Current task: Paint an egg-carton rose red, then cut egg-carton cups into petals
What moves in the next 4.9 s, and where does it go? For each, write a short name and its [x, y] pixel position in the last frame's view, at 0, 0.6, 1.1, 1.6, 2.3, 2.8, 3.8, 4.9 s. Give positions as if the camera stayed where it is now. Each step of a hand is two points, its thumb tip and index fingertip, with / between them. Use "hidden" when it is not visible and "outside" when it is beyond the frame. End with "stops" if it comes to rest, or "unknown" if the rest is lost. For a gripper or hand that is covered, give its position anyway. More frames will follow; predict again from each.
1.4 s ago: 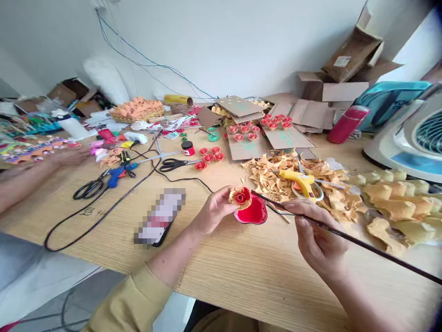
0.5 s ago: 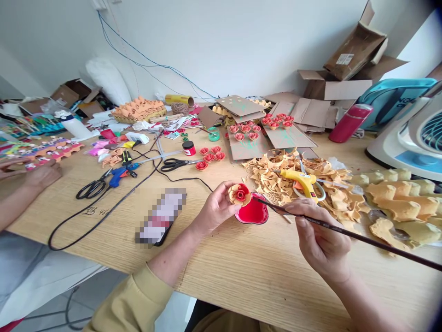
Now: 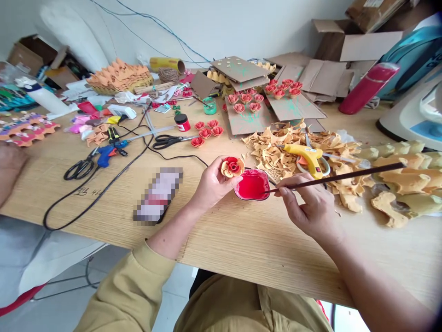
egg-carton rose partly painted red: [232, 167] [233, 169] [240, 177] [242, 180] [244, 182] [243, 181] [243, 181] [240, 177]
long dark paintbrush: [330, 179] [316, 177] [338, 203] [338, 218] [340, 212] [339, 212] [345, 203] [346, 207]
left hand: [246, 178]/[236, 164] [246, 179]/[237, 164] [246, 188]/[249, 169] [249, 192]/[252, 171] [250, 193]/[252, 174] [251, 192]/[251, 173] [248, 192]/[252, 174] [250, 188]/[247, 172]
right hand: [281, 191]/[279, 193] [280, 192]/[279, 195] [303, 194]/[292, 187] [289, 200]/[280, 194] [294, 200]/[285, 192] [289, 197]/[281, 192] [293, 195]/[285, 188] [298, 195]/[289, 187]

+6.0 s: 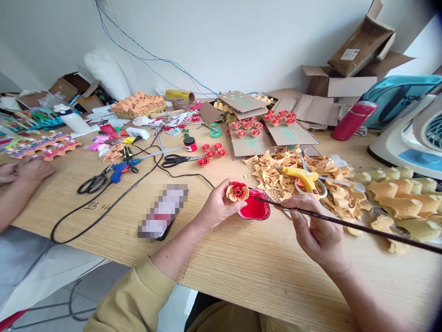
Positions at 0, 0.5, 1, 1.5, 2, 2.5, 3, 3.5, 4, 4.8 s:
egg-carton rose partly painted red: [238, 192] [234, 190] [236, 194] [242, 199] [246, 201] [245, 202] [244, 202] [243, 201] stops
long dark paintbrush: [337, 221] [316, 203] [324, 195] [328, 231] [329, 234] [332, 250] [337, 255] [340, 256] [338, 257] [342, 246]
left hand: [250, 205]/[243, 188] [246, 202]/[239, 183] [245, 203]/[242, 189] [247, 208]/[248, 193] [248, 209]/[254, 194] [246, 209]/[253, 194] [249, 210]/[252, 195] [247, 208]/[251, 194] stops
right hand: [291, 213]/[284, 209] [281, 211]/[277, 214] [286, 208]/[283, 214] [290, 220]/[280, 215] [279, 216]/[270, 212] [280, 221]/[270, 216] [281, 223]/[272, 218] [285, 225]/[276, 219] [285, 226]/[276, 222] [288, 220]/[281, 216]

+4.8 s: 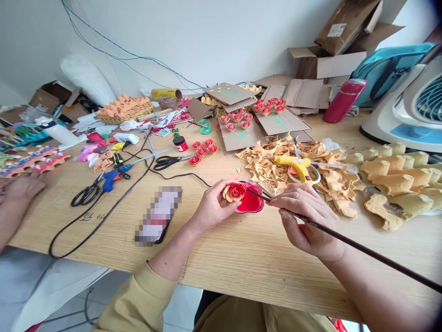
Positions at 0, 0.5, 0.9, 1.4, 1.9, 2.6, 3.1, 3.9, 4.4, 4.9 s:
egg-carton rose partly painted red: [233, 193] [233, 192] [233, 191] [227, 188] [224, 184] [227, 189] [234, 197] [229, 193] stops
long dark paintbrush: [330, 231] [329, 233] [330, 230] [331, 223] [319, 205] [318, 201] [310, 221] [313, 215] [300, 246] [298, 252]
left hand: [241, 203]/[241, 186] [241, 202]/[240, 186] [241, 201]/[239, 185] [240, 197]/[231, 183] [235, 194]/[229, 178] [233, 197]/[232, 181] [236, 205]/[242, 188] [237, 203]/[234, 186] stops
right hand: [278, 211]/[269, 208] [276, 211]/[267, 206] [278, 209]/[268, 203] [280, 207]/[271, 204] [283, 202]/[274, 196] [280, 203]/[273, 199] [273, 212]/[261, 207] [277, 213]/[268, 207] [267, 220]/[258, 218] [267, 223]/[256, 220]

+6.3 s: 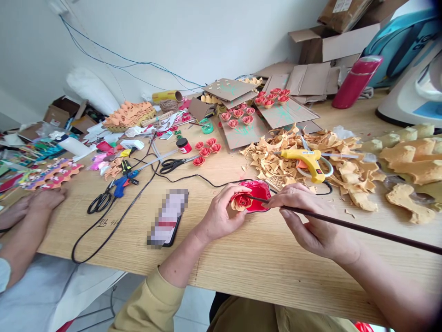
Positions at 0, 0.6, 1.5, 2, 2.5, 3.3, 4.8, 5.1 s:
egg-carton rose partly painted red: [241, 201] [241, 201] [236, 197] [234, 196] [236, 197] [228, 189] [242, 200] [239, 197]
long dark paintbrush: [330, 219] [331, 228] [324, 241] [326, 250] [329, 230] [322, 223] [332, 222] [345, 199]
left hand: [245, 209]/[251, 193] [245, 209]/[251, 193] [247, 205]/[242, 190] [247, 203]/[240, 190] [246, 205]/[241, 191] [240, 199]/[232, 181] [250, 207]/[249, 189] [249, 208]/[245, 186]
right hand: [282, 212]/[271, 210] [280, 211]/[269, 210] [275, 220]/[265, 218] [276, 221]/[265, 220] [282, 215]/[274, 213] [286, 212]/[269, 207] [276, 214]/[264, 211] [297, 198]/[286, 196]

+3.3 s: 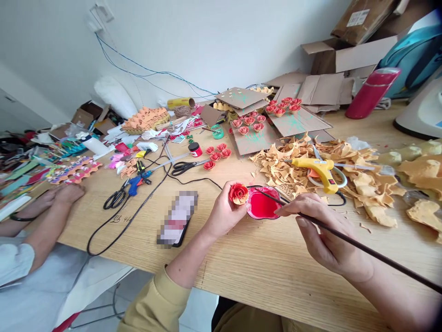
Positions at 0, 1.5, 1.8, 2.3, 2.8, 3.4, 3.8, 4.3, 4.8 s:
egg-carton rose partly painted red: [238, 194] [252, 205] [249, 202] stops
long dark paintbrush: [336, 232] [347, 232] [362, 210] [354, 219] [351, 227] [353, 224] [355, 224] [363, 212] [315, 197]
left hand: [249, 204]/[242, 186] [259, 212]/[260, 195] [259, 213]/[255, 192] [258, 213]/[252, 193] [257, 212]/[253, 193] [257, 212]/[252, 193] [264, 217]/[259, 196] [256, 213]/[255, 194] [254, 213]/[254, 194]
right hand: [298, 219]/[281, 213] [288, 220]/[276, 217] [310, 206]/[298, 203] [305, 213]/[292, 208] [304, 218]/[290, 211] [308, 219]/[294, 214] [306, 217]/[292, 212] [306, 208]/[297, 207] [292, 208]/[288, 212]

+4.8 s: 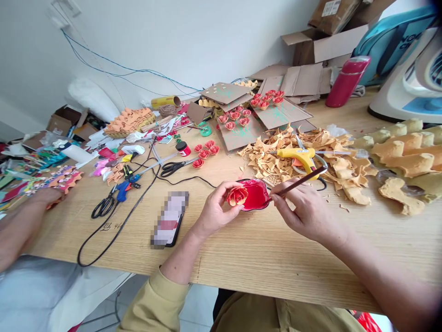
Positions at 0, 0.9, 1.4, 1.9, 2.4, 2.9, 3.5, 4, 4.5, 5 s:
egg-carton rose partly painted red: [237, 196] [236, 196] [237, 196] [235, 193] [236, 193] [230, 190] [234, 193] [233, 192] [229, 188] [229, 188]
long dark paintbrush: [296, 184] [329, 207] [329, 212] [327, 222] [329, 228] [328, 217] [329, 212] [329, 209] [317, 193] [295, 187]
left hand: [242, 206]/[241, 188] [246, 207]/[244, 187] [246, 207]/[243, 187] [244, 205]/[241, 186] [244, 204]/[241, 186] [239, 201]/[234, 184] [243, 202]/[239, 183] [242, 200]/[238, 183] [241, 199]/[234, 183] [240, 198]/[231, 180]
right hand: [275, 198]/[272, 202] [290, 203]/[278, 201] [287, 206]/[275, 201] [282, 209]/[272, 206] [280, 211]/[270, 208] [282, 208]/[274, 206] [290, 204]/[279, 202] [287, 204]/[277, 202] [278, 197]/[274, 201] [274, 199]/[272, 205]

